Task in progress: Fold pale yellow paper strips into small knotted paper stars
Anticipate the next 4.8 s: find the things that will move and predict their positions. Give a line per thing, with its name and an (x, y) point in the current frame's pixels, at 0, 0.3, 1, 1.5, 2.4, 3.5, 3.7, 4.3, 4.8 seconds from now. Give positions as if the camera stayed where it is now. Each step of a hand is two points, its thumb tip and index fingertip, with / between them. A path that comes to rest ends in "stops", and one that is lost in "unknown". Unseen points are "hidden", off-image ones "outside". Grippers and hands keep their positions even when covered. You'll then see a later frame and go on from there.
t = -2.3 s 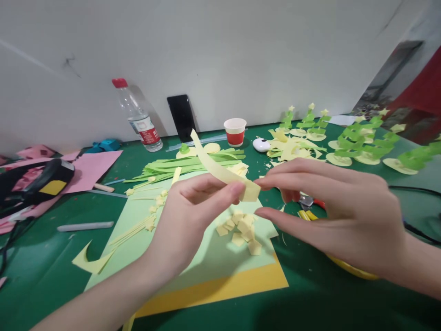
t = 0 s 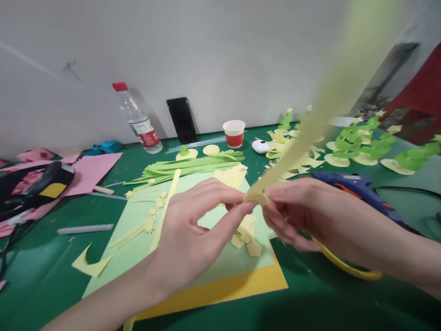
pale yellow paper strip with pentagon knot: (260, 189) (256, 191) (257, 197) (259, 195) (250, 190) (248, 197) (247, 195) (249, 197) (252, 199)
left hand: (250, 204)/(255, 218) (253, 206)/(255, 231) (262, 212)/(267, 254) (249, 205)/(266, 257) (222, 206)/(252, 207) (251, 197)/(253, 213) (249, 195)/(250, 211) (252, 197)/(251, 214) (254, 207)/(254, 215)
right hand: (261, 198)/(285, 232) (249, 196)/(249, 203) (255, 215)/(266, 228) (259, 206)/(250, 239) (256, 206)/(259, 219) (259, 205)/(264, 233) (256, 209)/(253, 202) (265, 201)/(258, 213) (251, 219)/(262, 250)

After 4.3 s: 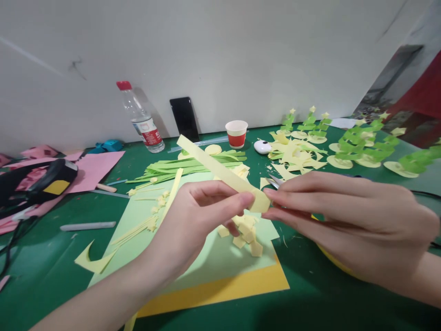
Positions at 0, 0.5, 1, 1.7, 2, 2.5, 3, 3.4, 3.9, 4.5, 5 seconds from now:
pale yellow paper strip with pentagon knot: (254, 196) (256, 198) (277, 221) (266, 202) (261, 200) (262, 194) (262, 202) (270, 229) (257, 192) (254, 196) (258, 202)
left hand: (256, 196)/(257, 213) (258, 206)/(258, 214) (260, 220)/(277, 226) (265, 213)/(265, 227) (262, 211)/(256, 251) (260, 207)/(259, 247) (261, 212)/(268, 257) (280, 234)/(271, 278) (241, 203)/(263, 208) (255, 198)/(262, 215) (255, 200)/(264, 220)
right hand: (270, 201)/(262, 213) (256, 218)/(266, 249) (279, 233)/(316, 256) (267, 204)/(297, 244) (261, 209)/(271, 234) (258, 214)/(271, 227) (263, 207)/(258, 222) (284, 219)/(259, 228) (273, 199)/(263, 216) (267, 200)/(266, 205) (270, 203)/(260, 215)

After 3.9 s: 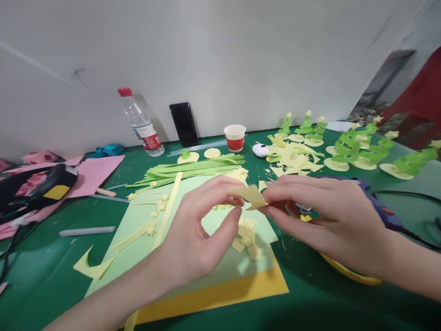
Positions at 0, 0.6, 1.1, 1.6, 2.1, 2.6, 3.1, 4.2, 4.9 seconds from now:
pale yellow paper strip with pentagon knot: (254, 196) (251, 200) (254, 206) (254, 204) (255, 204) (271, 225) (265, 205) (256, 193) (255, 207)
left hand: (238, 207)/(259, 211) (251, 202)/(258, 219) (252, 204)/(260, 224) (254, 204)/(263, 215) (254, 209)/(260, 214) (256, 219)/(273, 232) (263, 214)/(261, 215) (247, 198)/(262, 201) (253, 209)/(264, 220)
right hand: (269, 202)/(260, 219) (263, 204)/(262, 209) (266, 207)/(255, 219) (269, 209)/(266, 221) (256, 222)/(281, 243) (263, 223)/(295, 256) (265, 206)/(268, 230) (269, 195)/(266, 212) (259, 214)/(271, 229)

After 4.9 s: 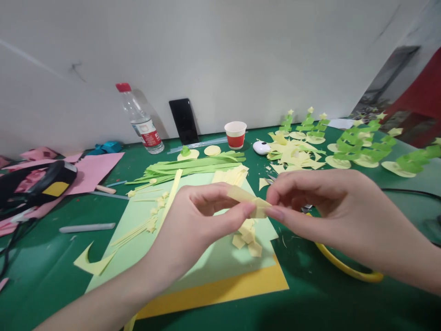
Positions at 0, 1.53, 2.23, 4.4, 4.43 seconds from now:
pale yellow paper strip with pentagon knot: (256, 204) (263, 220) (261, 215) (243, 206) (243, 207)
left hand: (254, 206)/(265, 217) (232, 231)/(256, 233) (258, 211)/(253, 242) (247, 208)/(254, 241) (246, 208)/(254, 241)
right hand: (261, 211)/(272, 226) (254, 225)/(273, 246) (258, 229)/(280, 244) unknown

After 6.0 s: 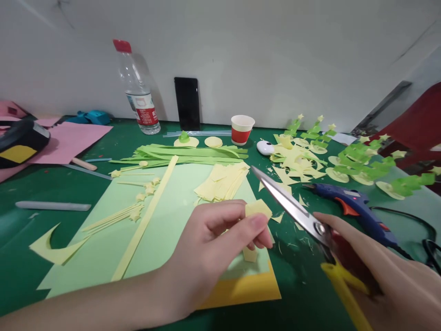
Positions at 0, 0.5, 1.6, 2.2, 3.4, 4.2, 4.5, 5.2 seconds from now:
pale yellow paper strip with pentagon knot: (258, 211) (266, 225) (288, 254) (289, 247) (304, 243) (300, 242) (303, 241) (300, 239)
left hand: (264, 216)/(270, 260) (271, 230)/(263, 282) (294, 250)/(283, 307) (295, 250)/(282, 283) (282, 238)/(292, 268) (289, 233)/(288, 267) (292, 239)/(290, 263) (280, 225)/(279, 265)

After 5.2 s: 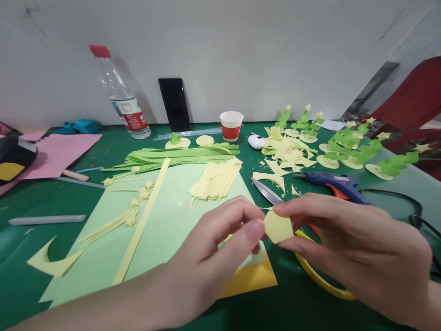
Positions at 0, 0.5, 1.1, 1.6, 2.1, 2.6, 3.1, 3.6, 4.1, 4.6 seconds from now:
pale yellow paper strip with pentagon knot: (278, 227) (274, 231) (266, 235) (266, 273) (241, 220) stops
long pale yellow paper strip: (143, 220) (143, 220) (143, 220) (143, 220) (129, 246) (132, 243) (130, 243) (125, 240) (120, 239) (152, 210)
long pale yellow paper strip: hidden hidden hidden hidden hidden hidden (128, 257) (129, 248) (124, 249) (141, 236)
left hand: (261, 216)/(261, 254) (262, 228)/(249, 255) (265, 233)/(264, 267) (267, 267)/(252, 294) (164, 164)/(159, 166) (170, 171)/(168, 167) (173, 169)/(171, 167) (178, 171)/(177, 169) (176, 169)/(175, 167) (172, 156)/(171, 154)
right hand: (272, 232)/(274, 228) (271, 225)/(270, 233) (267, 238)/(266, 233) (272, 257)/(297, 288) (246, 222)/(257, 246) (252, 217)/(248, 231) (251, 216)/(246, 228) stops

